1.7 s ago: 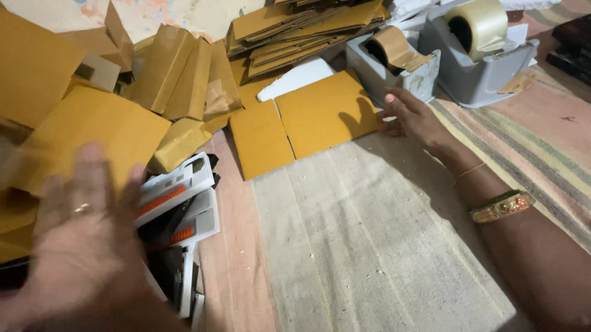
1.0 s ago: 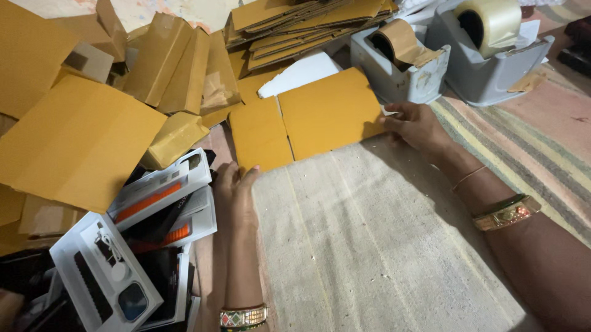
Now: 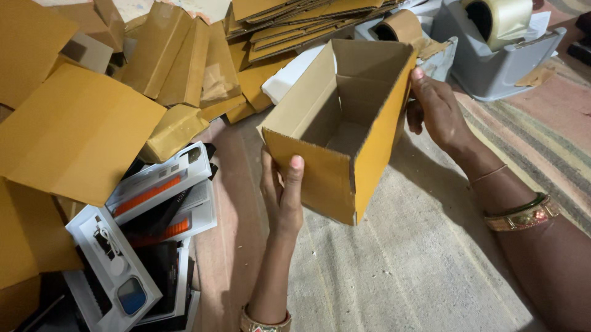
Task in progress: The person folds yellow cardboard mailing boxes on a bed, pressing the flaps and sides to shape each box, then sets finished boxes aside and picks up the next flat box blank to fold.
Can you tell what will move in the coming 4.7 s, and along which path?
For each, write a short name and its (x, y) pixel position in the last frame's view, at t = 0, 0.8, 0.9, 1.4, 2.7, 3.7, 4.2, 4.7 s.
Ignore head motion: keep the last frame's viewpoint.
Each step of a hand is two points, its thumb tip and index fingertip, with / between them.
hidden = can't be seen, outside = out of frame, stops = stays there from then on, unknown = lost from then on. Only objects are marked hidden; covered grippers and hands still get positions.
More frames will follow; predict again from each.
yellow cardboard mailing box: (340, 129) (357, 154) (356, 155) (358, 153) (357, 155) (360, 157) stops
left hand: (293, 163)/(279, 136) (302, 159)/(283, 142) (308, 161)/(286, 143) (311, 162)/(276, 146) (304, 162)/(265, 135) (298, 178)/(301, 177) (298, 184)/(304, 174) (306, 180)/(306, 179)
right hand: (427, 67)/(400, 97) (409, 103)/(389, 105) (418, 93)/(389, 113) (477, 81)/(402, 120) (401, 120)/(389, 55) (405, 118)/(389, 106) (408, 105)/(394, 107) (406, 107)/(393, 106)

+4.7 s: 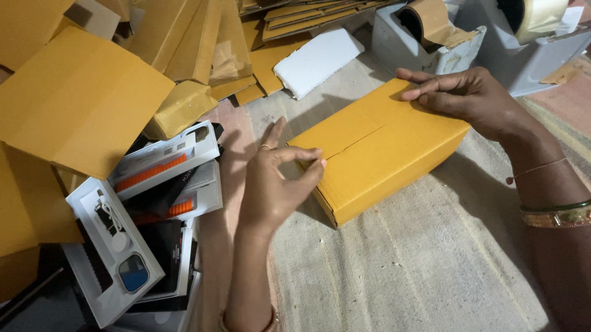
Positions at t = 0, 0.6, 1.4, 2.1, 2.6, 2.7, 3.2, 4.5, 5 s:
left hand: (317, 167)/(316, 166) (400, 179)/(366, 132) (398, 192)/(358, 141) (393, 196)/(356, 140) (379, 195)/(327, 153) (371, 199)/(317, 162) (382, 190)/(333, 147) (375, 195)/(351, 134) (355, 185)/(334, 146)
right hand: (425, 98)/(411, 96) (419, 106)/(409, 100) (410, 112)/(409, 99) (423, 98)/(416, 86) (422, 100)/(415, 88) (423, 100)/(415, 90) (417, 106)/(415, 90) (386, 126)/(410, 95) (415, 100)/(416, 86)

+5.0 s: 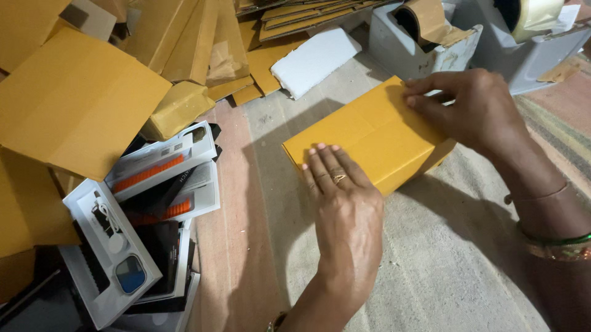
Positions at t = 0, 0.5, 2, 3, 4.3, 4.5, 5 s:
yellow cardboard mailing box: (368, 140) (366, 140) (375, 147) (378, 152) (382, 118) (371, 152) (379, 152)
left hand: (352, 185)/(331, 146) (364, 187)/(349, 126) (314, 161)/(314, 137) (310, 172)/(313, 143) (340, 194)/(332, 159) (334, 212)/(344, 192) (373, 214)/(361, 203)
right hand: (412, 99)/(413, 85) (399, 107)/(406, 90) (406, 91)/(397, 92) (416, 99)/(398, 86) (428, 125)/(411, 94) (437, 156)/(403, 116) (435, 157)/(416, 150)

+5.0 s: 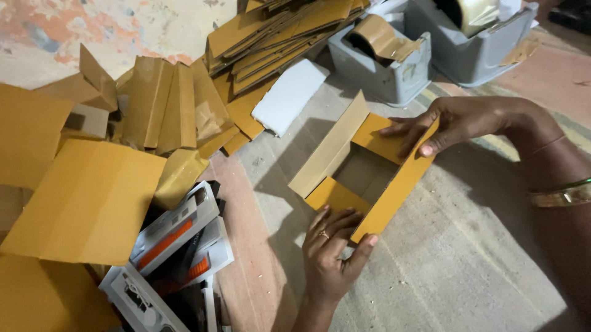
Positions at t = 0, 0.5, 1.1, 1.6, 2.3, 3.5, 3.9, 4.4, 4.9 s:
yellow cardboard mailing box: (368, 171) (369, 174) (366, 176) (372, 178) (372, 177) (362, 171) (352, 169) stops
left hand: (374, 235)/(362, 225) (338, 220)/(336, 204) (337, 215)/(302, 192) (338, 218)/(330, 205) (332, 215)/(326, 217) (321, 216)/(286, 193) (321, 217)/(287, 191) (321, 211)/(291, 184) (320, 209)/(288, 181)
right hand: (422, 162)/(405, 156) (405, 129)/(393, 123) (402, 134)/(368, 88) (397, 136)/(395, 124) (398, 124)/(397, 118) (384, 117)/(379, 105) (375, 110)/(356, 95) (366, 110)/(348, 102) (367, 113)/(349, 101)

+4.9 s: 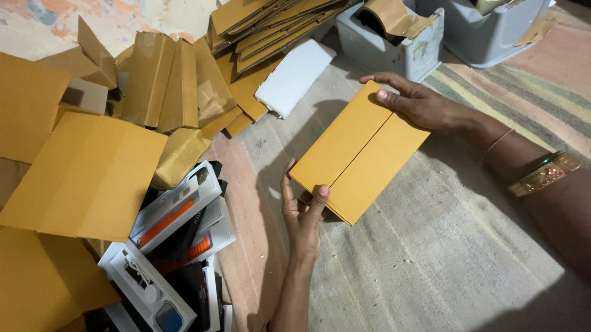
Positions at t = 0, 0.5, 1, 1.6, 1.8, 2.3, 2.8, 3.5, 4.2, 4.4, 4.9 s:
yellow cardboard mailing box: (358, 152) (347, 134) (343, 136) (343, 138) (347, 136) (353, 131) (356, 138) (358, 135) (354, 140) (353, 139) (357, 136)
left hand: (324, 190)/(292, 164) (312, 158)/(276, 135) (411, 144)/(361, 72) (411, 146)/(359, 77) (389, 160)/(333, 96) (363, 173)/(294, 126) (333, 166)/(320, 149) (323, 158)/(313, 144) (326, 156)/(310, 145) (326, 156)/(312, 144) (320, 156)/(311, 142)
right hand: (375, 92)/(357, 81) (374, 80)/(361, 60) (374, 78)/(358, 58) (372, 78)/(355, 64) (370, 81)/(354, 66) (369, 81)/(356, 65) (380, 80)/(363, 65) (327, 179)/(311, 131) (365, 100)/(362, 65) (361, 103)/(358, 68) (331, 172)/(307, 144)

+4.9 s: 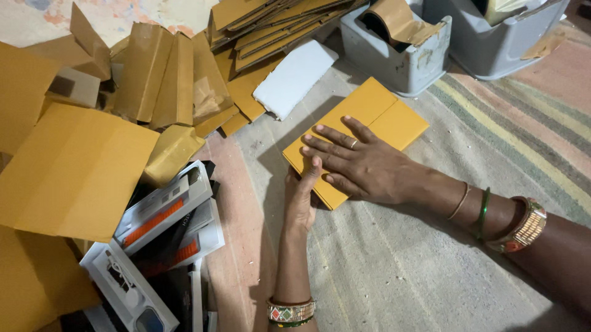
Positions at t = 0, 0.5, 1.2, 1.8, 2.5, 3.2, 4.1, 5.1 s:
yellow cardboard mailing box: (355, 142) (347, 144) (354, 141) (347, 146) (345, 148) (339, 153) (346, 147) (346, 144)
left hand: (316, 161)/(308, 145) (319, 161)/(305, 147) (320, 163)/(306, 146) (318, 160)/(307, 147) (331, 163)/(259, 135) (405, 161)/(354, 84) (345, 204)/(277, 143) (387, 172)/(335, 101)
right hand: (326, 178)/(303, 149) (355, 129)/(340, 100) (329, 173)/(309, 143) (352, 123)/(342, 92) (376, 91)/(360, 73) (367, 97)/(352, 74) stops

